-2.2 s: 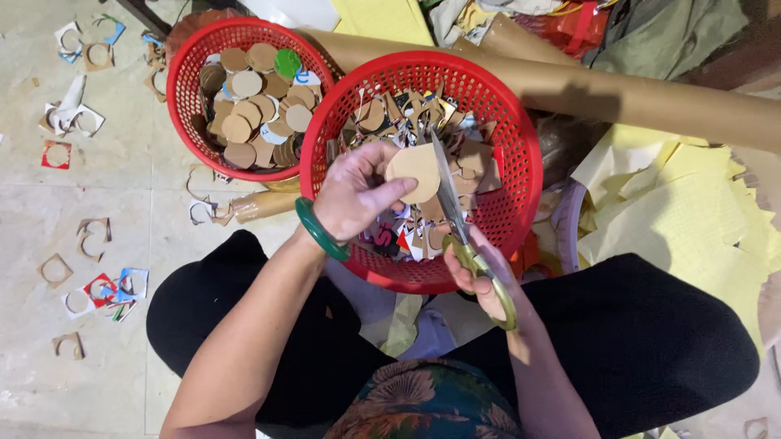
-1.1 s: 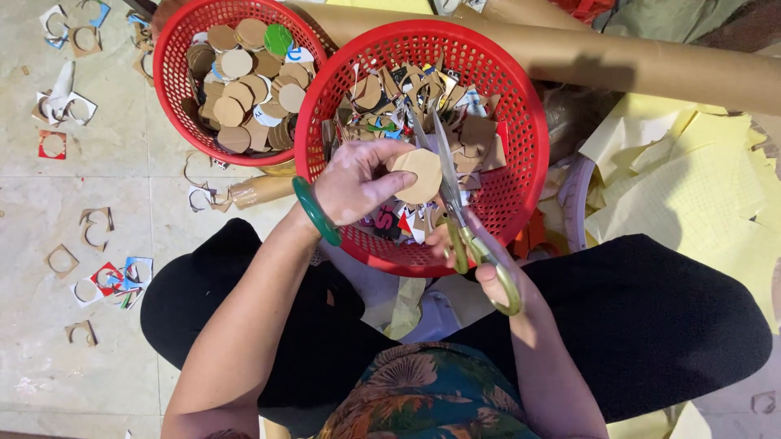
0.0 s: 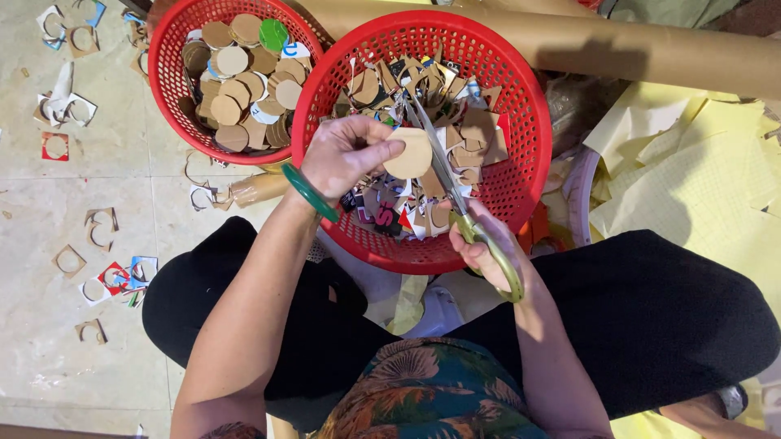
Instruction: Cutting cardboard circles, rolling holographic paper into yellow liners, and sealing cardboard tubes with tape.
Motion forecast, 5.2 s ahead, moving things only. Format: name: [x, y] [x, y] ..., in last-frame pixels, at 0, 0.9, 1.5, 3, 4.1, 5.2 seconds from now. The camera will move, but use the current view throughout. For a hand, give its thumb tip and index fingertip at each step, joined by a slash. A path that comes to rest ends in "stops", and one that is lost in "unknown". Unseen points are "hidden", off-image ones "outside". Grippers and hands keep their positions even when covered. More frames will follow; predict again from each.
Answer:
large scissors with gold handles: [460, 204] [481, 179] [481, 174] [467, 176] [470, 190] [464, 188]
brown cardboard piece: hidden [440, 184] hidden [427, 128] [416, 127] [419, 142]
left hand: [398, 146]/[396, 143] [379, 126]/[385, 128] [419, 204]/[433, 186] [429, 133]/[427, 113] [421, 132]/[418, 105] [419, 140]/[418, 120]
right hand: [474, 249]/[444, 206] [475, 202]/[466, 185] [472, 197]/[470, 177] [469, 222]/[461, 166] [472, 219]/[450, 185] [486, 225]/[454, 182]

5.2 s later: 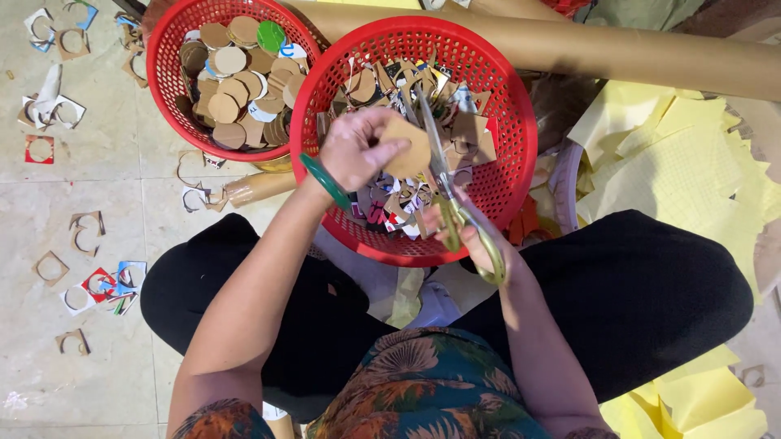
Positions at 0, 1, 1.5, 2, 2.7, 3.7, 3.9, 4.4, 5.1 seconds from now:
left hand: [404, 146]/[404, 126] [406, 147]/[394, 138] [397, 109]/[387, 108] [421, 148]/[419, 127] [419, 168]/[417, 145] [413, 154]/[420, 144] [410, 156]/[418, 147] [406, 144]/[409, 130] [398, 140]/[391, 131]
right hand: [469, 228]/[440, 187] [468, 229]/[430, 187] [448, 218]/[426, 193] [471, 231]/[431, 187] [467, 233]/[428, 187] [472, 229]/[436, 186] [476, 231]/[425, 191] [467, 227]/[431, 196] [467, 218]/[435, 192]

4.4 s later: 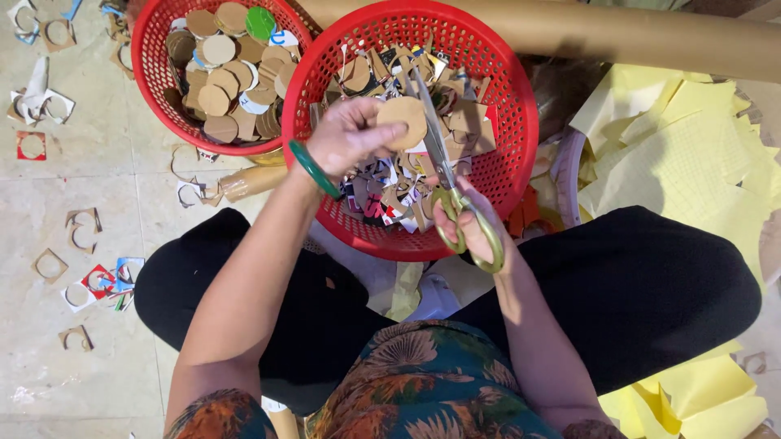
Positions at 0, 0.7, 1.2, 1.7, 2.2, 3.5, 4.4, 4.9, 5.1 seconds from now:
large scissors with gold handles: [447, 176] [448, 171] [466, 161] [481, 153] [488, 155] [480, 152] stops
brown cardboard piece: [402, 123] [401, 120] [381, 116] hidden hidden hidden hidden hidden hidden
left hand: [401, 129]/[403, 115] [392, 125]/[385, 117] [369, 111]/[368, 111] [406, 174]/[413, 165] [354, 185]/[394, 158] [396, 179]/[394, 176] [393, 219]/[403, 191] [399, 201]/[398, 189] [387, 188]/[392, 165]
right hand: [466, 214]/[428, 183] [466, 205]/[432, 178] [469, 182]/[450, 172] [484, 167]/[464, 158] [489, 170]/[472, 160] [475, 167]/[466, 157] [470, 166]/[462, 155] stops

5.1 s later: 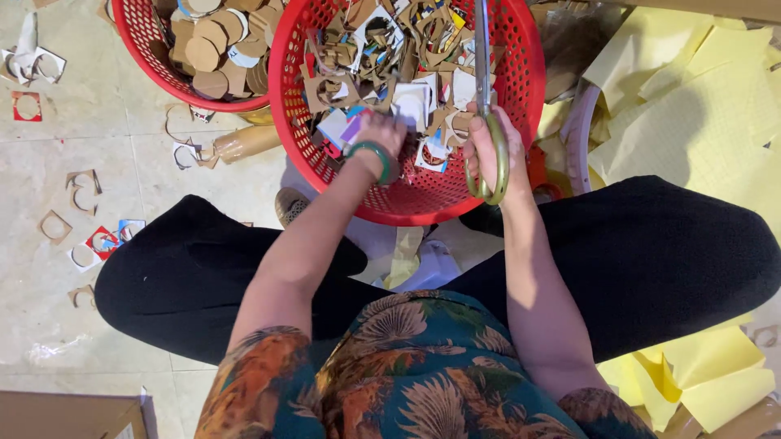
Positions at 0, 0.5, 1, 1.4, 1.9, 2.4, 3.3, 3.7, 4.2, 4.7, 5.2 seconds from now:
large scissors with gold handles: [483, 104] [479, 99] [475, 100] [476, 101] [468, 102] [460, 108] [480, 95] [510, 99] [491, 105] [480, 104] [465, 99]
black card with red letters: hidden [358, 84] [401, 156] stops
white and brown cardboard square: hidden hidden hidden hidden [401, 139] [426, 152] [443, 138] hidden hidden hidden hidden
black and white printed card: hidden hidden hidden hidden [376, 116] [421, 115] [426, 96] hidden hidden hidden hidden
white cardboard circle: hidden hidden hidden hidden hidden hidden hidden [386, 147] [422, 163] [403, 128] [404, 121]
left hand: [388, 149]/[395, 124] [338, 59]/[317, 36] [394, 161]/[391, 137] [389, 151]/[386, 137] [380, 140]/[375, 111] [414, 128]/[418, 119] [417, 117]/[420, 108] [391, 155]/[379, 105] [420, 161]/[423, 148] [403, 134]/[399, 118] [406, 129]/[411, 121]
right hand: [472, 119]/[468, 110] [467, 118]/[464, 106] [463, 117]/[461, 105] [464, 118]/[462, 107] [451, 122]/[458, 106] [443, 146]/[451, 109] [449, 134]/[470, 95] [474, 127]/[501, 97] [463, 128]/[488, 94] [459, 136]/[485, 99] [433, 140]/[458, 93]

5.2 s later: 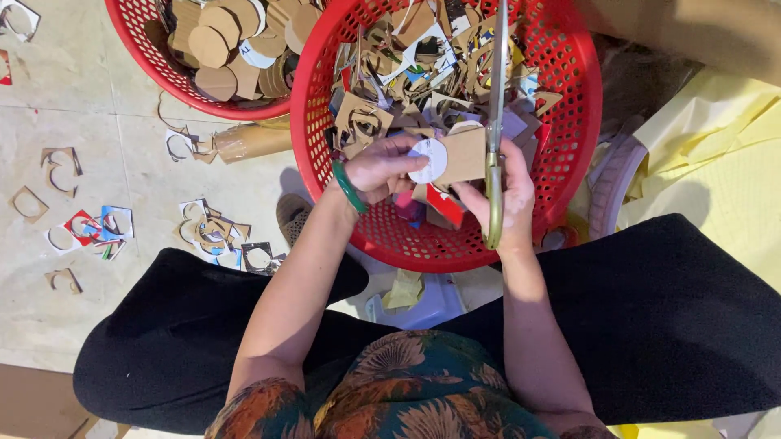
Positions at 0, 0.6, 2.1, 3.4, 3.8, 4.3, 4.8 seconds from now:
large scissors with gold handles: [493, 144] [513, 138] [539, 137] [522, 139] [531, 135] [518, 135] [511, 140]
white cardboard circle: [427, 160] [434, 151] outside stops
small stack of white and brown cardboard circles: hidden hidden hidden [436, 138] [420, 122] [446, 157] [456, 179]
left hand: [425, 161]/[430, 151] [430, 153]/[434, 148] [395, 175]/[396, 155] [440, 152]/[448, 137] [421, 139]/[422, 118] [447, 171]/[444, 139] [443, 179]/[441, 161]
right hand: [453, 181]/[486, 136] [477, 173]/[506, 133] [500, 159]/[532, 127] [480, 171]/[512, 134] [493, 166]/[523, 130] [480, 169]/[511, 127] [474, 172]/[502, 132]

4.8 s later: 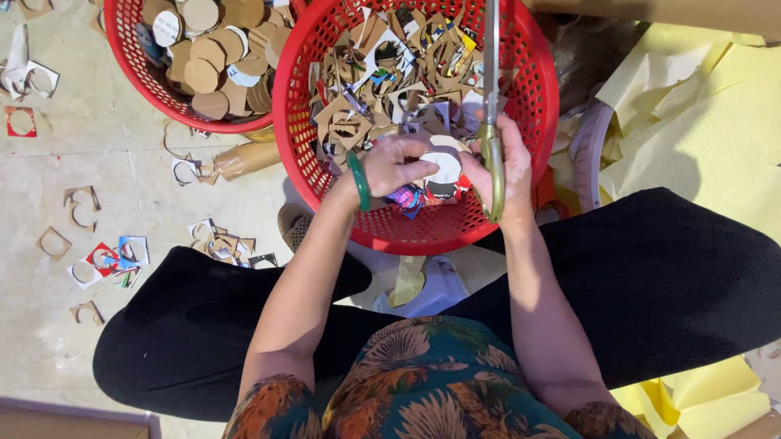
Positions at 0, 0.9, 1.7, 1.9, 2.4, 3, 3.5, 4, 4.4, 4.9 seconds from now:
large scissors with gold handles: [491, 119] [542, 108] [530, 109] [526, 111] [519, 110] [520, 109] [527, 110] [524, 109] [494, 121] [451, 131]
small stack of white and brown cardboard circles: [442, 165] [270, 32] stops
purple and white card: hidden hidden [429, 119] [422, 137] [422, 137] [422, 137] [420, 149] [427, 152] hidden hidden
pink and blue cardboard circle: hidden hidden [408, 189] [405, 176] [395, 131] [340, 77] outside stops
left hand: [432, 168]/[429, 151] [403, 188]/[409, 173] [409, 172]/[407, 153] [414, 193]/[416, 172] [381, 133]/[381, 129] [368, 97]/[352, 75] [409, 173]/[416, 146] [418, 168]/[420, 137] [407, 94]/[401, 81] [401, 85]/[393, 59]
right hand: [460, 156]/[481, 114] [504, 134]/[535, 101] [496, 131]/[521, 98] [492, 134]/[517, 99] [486, 134]/[511, 99] [486, 137]/[511, 102] [493, 136]/[518, 103] [494, 139]/[524, 106] [476, 167]/[487, 111] [457, 179]/[443, 121]

